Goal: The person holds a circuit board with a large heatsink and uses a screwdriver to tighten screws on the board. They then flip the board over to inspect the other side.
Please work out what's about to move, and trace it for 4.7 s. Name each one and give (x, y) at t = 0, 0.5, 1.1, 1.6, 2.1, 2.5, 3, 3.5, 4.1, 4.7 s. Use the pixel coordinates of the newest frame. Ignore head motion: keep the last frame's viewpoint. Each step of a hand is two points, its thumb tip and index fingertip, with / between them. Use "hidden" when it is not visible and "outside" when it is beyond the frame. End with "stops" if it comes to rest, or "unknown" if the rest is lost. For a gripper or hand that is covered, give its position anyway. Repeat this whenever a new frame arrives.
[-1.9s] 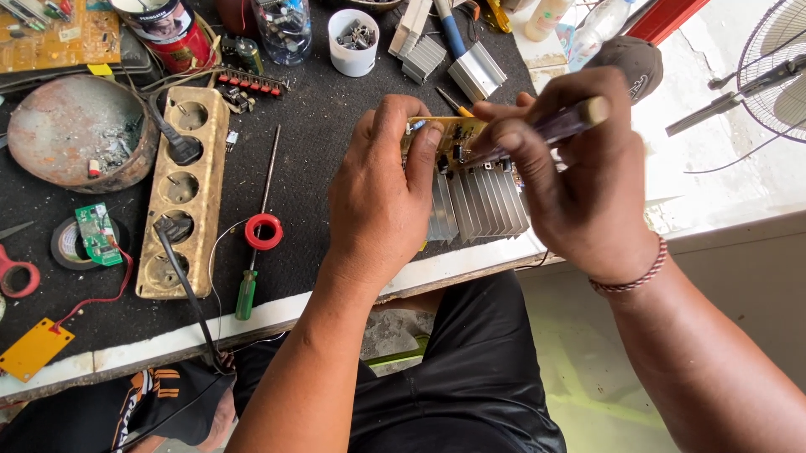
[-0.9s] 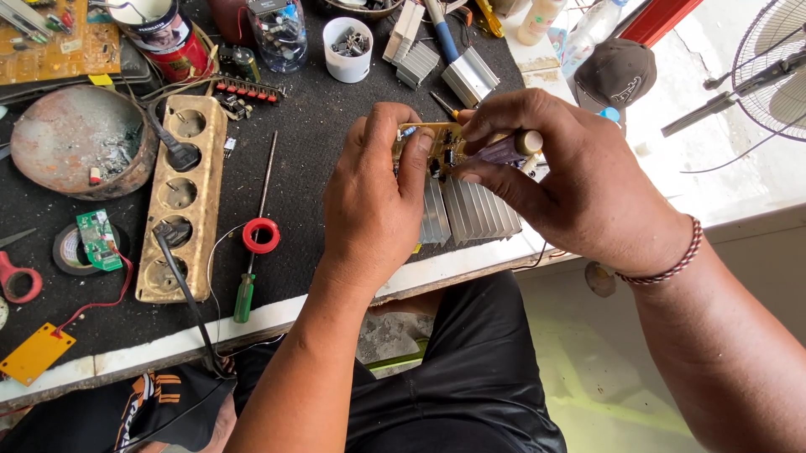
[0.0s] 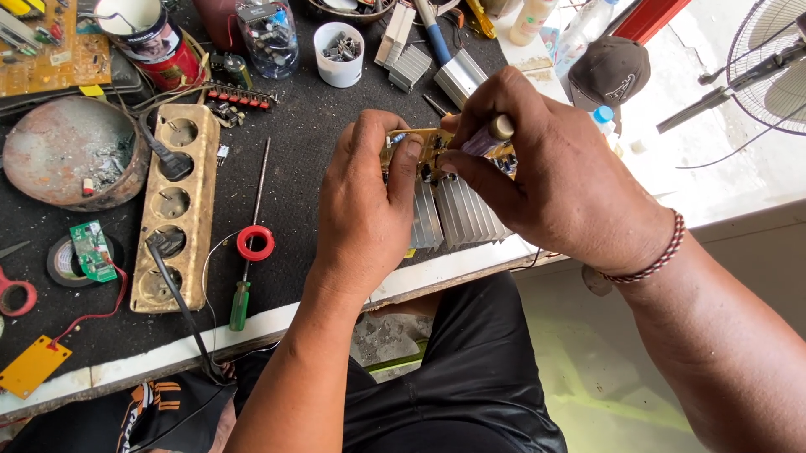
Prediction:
purple-handled screwdriver: (480, 142) (480, 129) (501, 149) (482, 168) (474, 150) (474, 139) (472, 141) (472, 151) (469, 157) (514, 154)
right hand: (450, 159)/(472, 128) (445, 148)/(471, 117) (468, 162)/(498, 137) (456, 181)/(475, 151) (448, 166)/(468, 133) (442, 155)/(466, 124) (446, 158)/(463, 126) (441, 164)/(461, 134) (444, 171)/(462, 141) (477, 166)/(517, 143)

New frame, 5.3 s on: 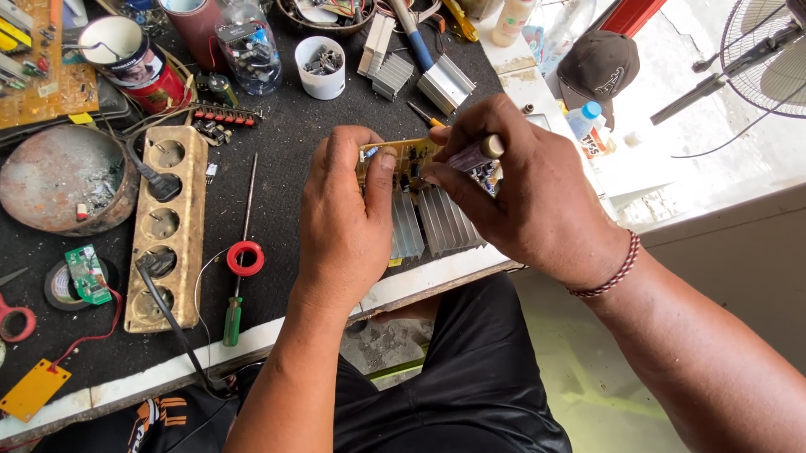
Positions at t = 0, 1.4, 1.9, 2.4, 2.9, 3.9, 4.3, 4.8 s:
purple-handled screwdriver: (467, 159) (469, 163) (462, 166) (464, 164) (459, 177) (475, 158) (450, 173) (433, 173)
right hand: (431, 173)/(458, 147) (437, 177)/(466, 149) (433, 180)/(459, 149) (430, 183)/(460, 153) (433, 189)/(463, 158) (440, 171)/(469, 142) (424, 187)/(452, 160) (409, 189)/(442, 166)

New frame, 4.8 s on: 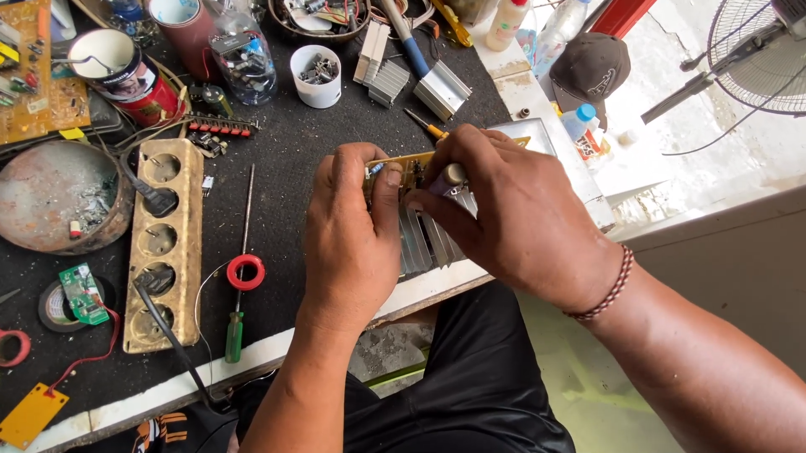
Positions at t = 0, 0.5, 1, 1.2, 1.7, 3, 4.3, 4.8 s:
yellow circuit board with heatsinks: (428, 210) (428, 207) (423, 207) (427, 204) (427, 209) (433, 208) (444, 197) (390, 188)
purple-handled screwdriver: (438, 185) (447, 180) (434, 177) (444, 169) (448, 185) (443, 192) (655, 154) (554, 248)
left hand: (387, 171)/(381, 163) (388, 173)/(382, 164) (387, 171)/(381, 164) (387, 171)/(381, 162) (389, 176)/(384, 166) (387, 172)/(383, 164) (386, 179)/(381, 166) (243, 205)/(245, 190)
right hand: (413, 202)/(447, 178) (423, 197)/(449, 166) (410, 191)/(436, 163) (414, 188)/(443, 155) (423, 201)/(451, 173) (421, 206)/(444, 187) (630, 144)/(642, 117) (514, 251)/(519, 204)

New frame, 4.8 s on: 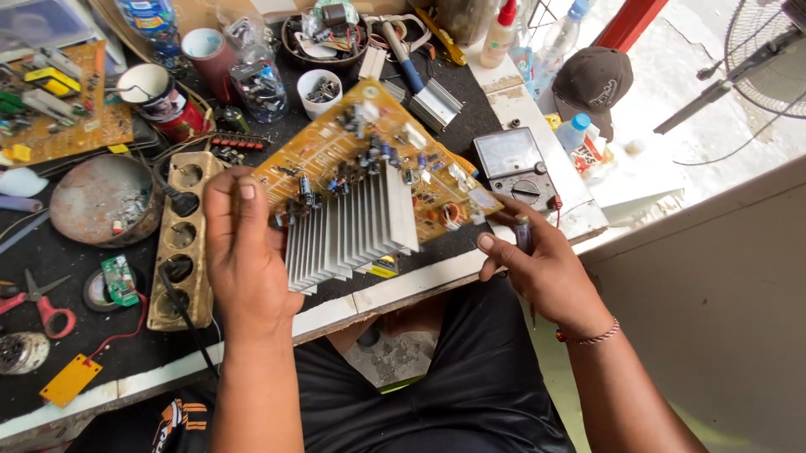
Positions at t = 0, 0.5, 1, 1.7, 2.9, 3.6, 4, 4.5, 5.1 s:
yellow circuit board with heatsinks: (368, 186) (437, 217) (447, 250) (438, 274) (407, 249) (408, 251) (408, 253) (405, 250) (406, 207)
purple-handled screwdriver: (524, 242) (569, 239) (574, 228) (571, 222) (476, 357) (478, 352) (477, 353) (479, 354) (519, 313)
left hand: (239, 198)/(243, 187) (323, 230)/(332, 230) (419, 276)/(351, 216) (381, 270)/(402, 260) (345, 295)/(354, 260) (338, 298)/(358, 265) (339, 296)/(357, 264) (338, 297)/(365, 267) (346, 266)/(360, 234)
right hand: (483, 243)/(495, 203) (531, 220)/(518, 229) (536, 211)/(524, 216) (529, 209)/(523, 202) (467, 373)/(416, 289) (433, 373)/(416, 290) (437, 373)/(417, 288) (432, 374)/(415, 291) (481, 316)/(461, 262)

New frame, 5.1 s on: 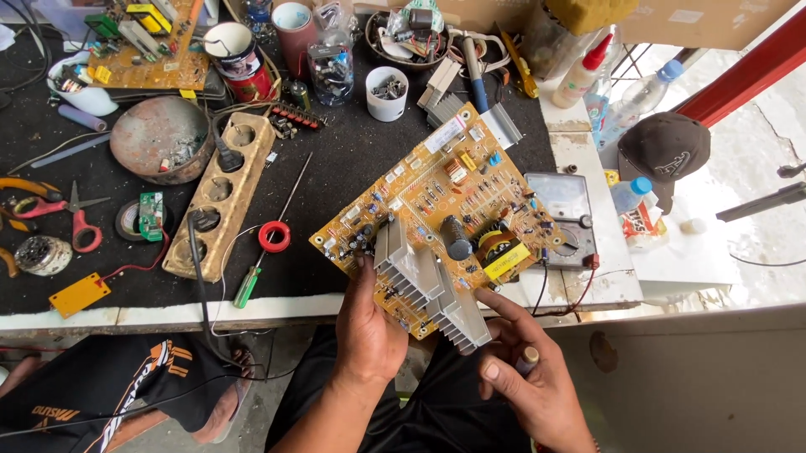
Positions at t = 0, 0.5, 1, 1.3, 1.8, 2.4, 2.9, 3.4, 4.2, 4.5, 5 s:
yellow circuit board with heatsinks: (438, 221) (426, 204) (398, 216) stops
purple-handled screwdriver: (524, 365) (564, 346) (495, 265) (481, 258) (484, 262) (488, 268) (498, 275) stops
left hand: (362, 262)/(385, 235) (338, 228)/(365, 208) (333, 205)/(344, 218) (351, 197)/(348, 183) (366, 225)/(337, 202) (362, 231)/(343, 200) (354, 239)/(345, 197) (352, 233)/(345, 197) stops
right hand: (484, 356)/(478, 293) (548, 308)/(544, 263) (464, 249)/(474, 229) (462, 256)/(475, 231) (461, 258)/(471, 238) (465, 261)/(472, 244) (466, 267)/(476, 245) (469, 271)/(476, 255) (472, 268)/(479, 254) (471, 268)/(478, 254) (468, 268)/(476, 261)

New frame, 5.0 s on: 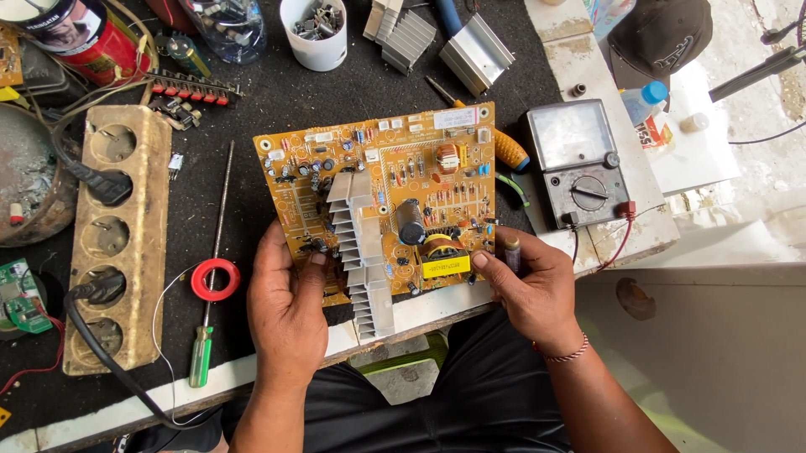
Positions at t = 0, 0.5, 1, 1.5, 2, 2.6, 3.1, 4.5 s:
purple-handled screwdriver: (511, 257) (511, 256) (515, 246) (513, 263) (520, 239) (513, 238) (515, 242) (521, 246)
left hand: (318, 256)/(298, 210) (318, 256)/(300, 210) (337, 256)/(298, 209) (333, 246)/(304, 207) (338, 248)/(307, 210) (337, 249)/(303, 209) (322, 250)/(289, 206) (319, 266)/(285, 202)
right hand: (479, 258)/(485, 243) (478, 257)/(482, 241) (496, 241)/(494, 274) (508, 216)/(495, 267) (492, 220)/(489, 264) (479, 223)/(476, 251) (488, 234)/(477, 242) (489, 244)/(491, 204)

